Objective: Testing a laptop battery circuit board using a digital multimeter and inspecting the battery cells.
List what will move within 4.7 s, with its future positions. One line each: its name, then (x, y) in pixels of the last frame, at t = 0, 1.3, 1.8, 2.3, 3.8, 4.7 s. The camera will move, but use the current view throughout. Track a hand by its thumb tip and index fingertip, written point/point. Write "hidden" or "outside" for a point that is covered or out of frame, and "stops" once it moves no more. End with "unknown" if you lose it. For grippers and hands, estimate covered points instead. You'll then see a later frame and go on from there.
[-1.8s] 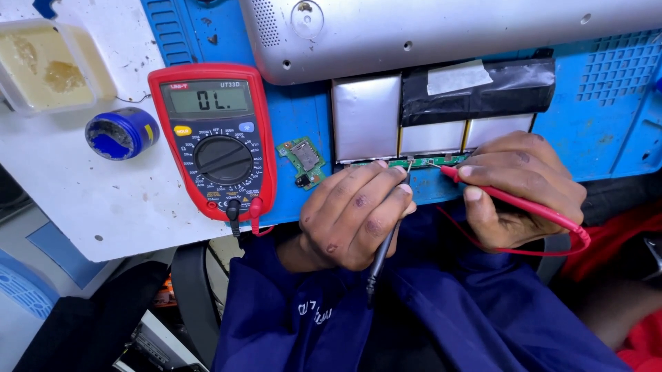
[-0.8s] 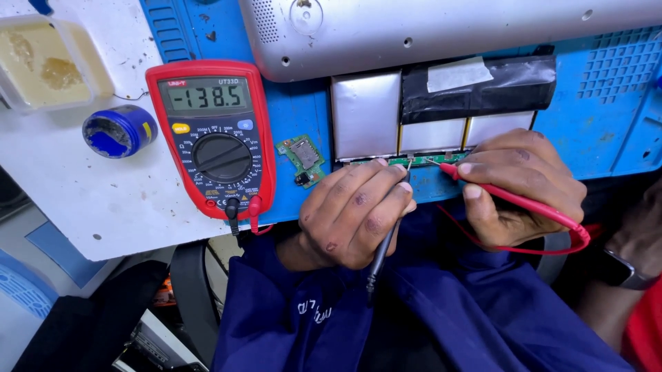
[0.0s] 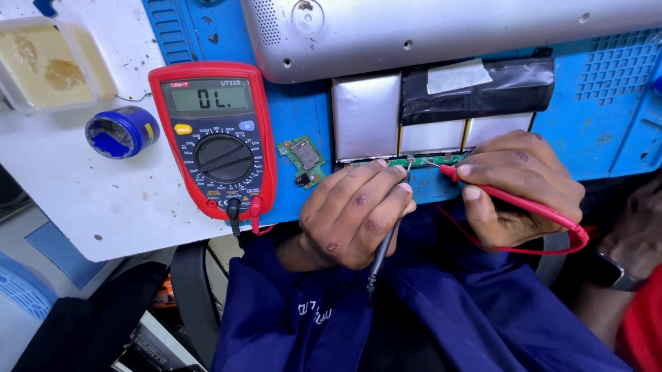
red multimeter probe: (508, 197) (585, 216) (564, 198) (618, 163) (626, 188) (612, 202)
black multimeter probe: (388, 237) hidden hidden hidden (390, 259) (392, 231)
left hand: (406, 200)/(408, 189) outside unknown
right hand: (466, 174)/(463, 172) (548, 222)/(525, 199) (533, 201)/(515, 176) (652, 172)/(618, 144) (596, 180)/(620, 172) (584, 197)/(606, 184)

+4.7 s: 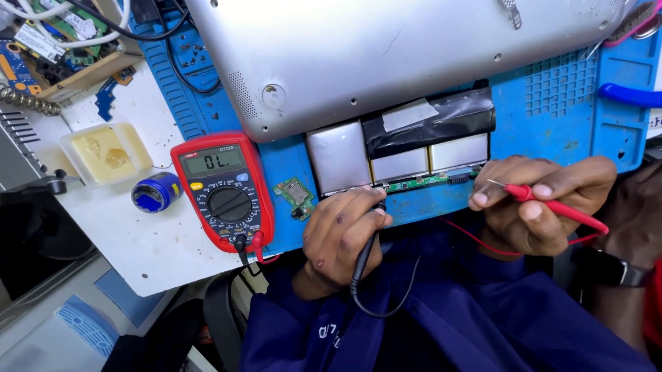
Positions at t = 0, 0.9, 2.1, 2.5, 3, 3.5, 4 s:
red multimeter probe: (554, 206) (516, 207) (565, 173) (601, 181) (551, 186) (537, 183) (528, 183)
black multimeter probe: (366, 248) (375, 251) (384, 233) (382, 234) (382, 231) stops
left hand: (375, 208)/(381, 215) (388, 211)/(386, 212) (401, 200)/(394, 200) (398, 198)/(392, 201) (399, 197)/(391, 200) (396, 194)/(391, 196) (393, 195)/(389, 197)
right hand: (531, 204)/(549, 190) (465, 196)/(471, 191) (515, 171)/(527, 162) (560, 174)/(553, 172) (507, 176)/(500, 178) (496, 171)/(494, 176) (489, 172)/(486, 176)

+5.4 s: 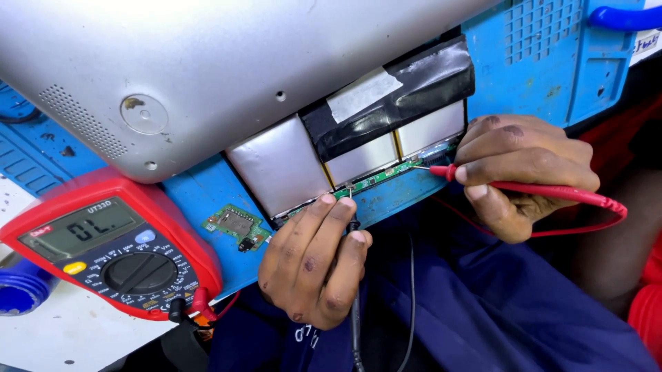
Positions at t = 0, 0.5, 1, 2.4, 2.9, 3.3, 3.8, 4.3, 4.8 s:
left hand: (364, 234)/(358, 240) (370, 236)/(361, 241) (369, 238)/(361, 239) (366, 243)/(363, 241) (368, 242)/(361, 242) (368, 242)/(364, 243) (366, 246)/(362, 243) stops

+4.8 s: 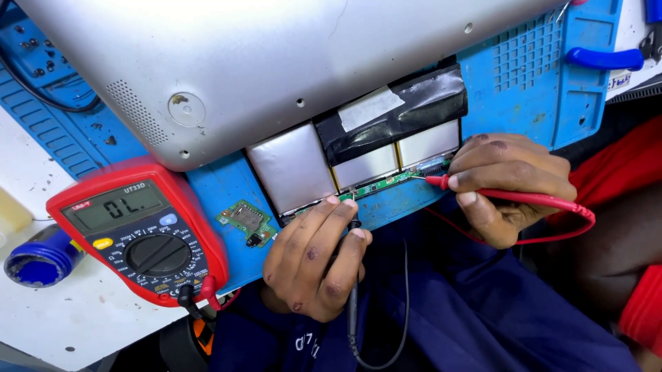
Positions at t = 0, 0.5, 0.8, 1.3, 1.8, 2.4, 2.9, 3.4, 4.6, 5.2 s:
red multimeter probe: (502, 194) (501, 194) (502, 193) (501, 194) (500, 193) (500, 193) (501, 193) (500, 193) (485, 234) (479, 225)
black multimeter probe: (354, 280) (353, 279) (352, 279) (351, 279) (351, 277) (350, 278) (351, 277) (355, 282) (344, 304) (346, 294)
left hand: (360, 238)/(358, 234) (361, 235)/(357, 232) (359, 241)/(356, 234) (359, 233)/(357, 233) (359, 232)/(355, 233) (359, 250)/(355, 231) (362, 252)/(356, 232) (365, 238)/(362, 238) (347, 267)/(348, 258) (346, 245)/(351, 248)
right hand: (462, 183)/(453, 185) (459, 182)/(452, 186) (463, 183)/(455, 184) (462, 183)/(455, 186) (461, 182)/(453, 185) (460, 180)/(452, 183) (460, 182)/(453, 183) (462, 182)/(454, 182) (446, 207)/(457, 199) (440, 198)/(443, 194)

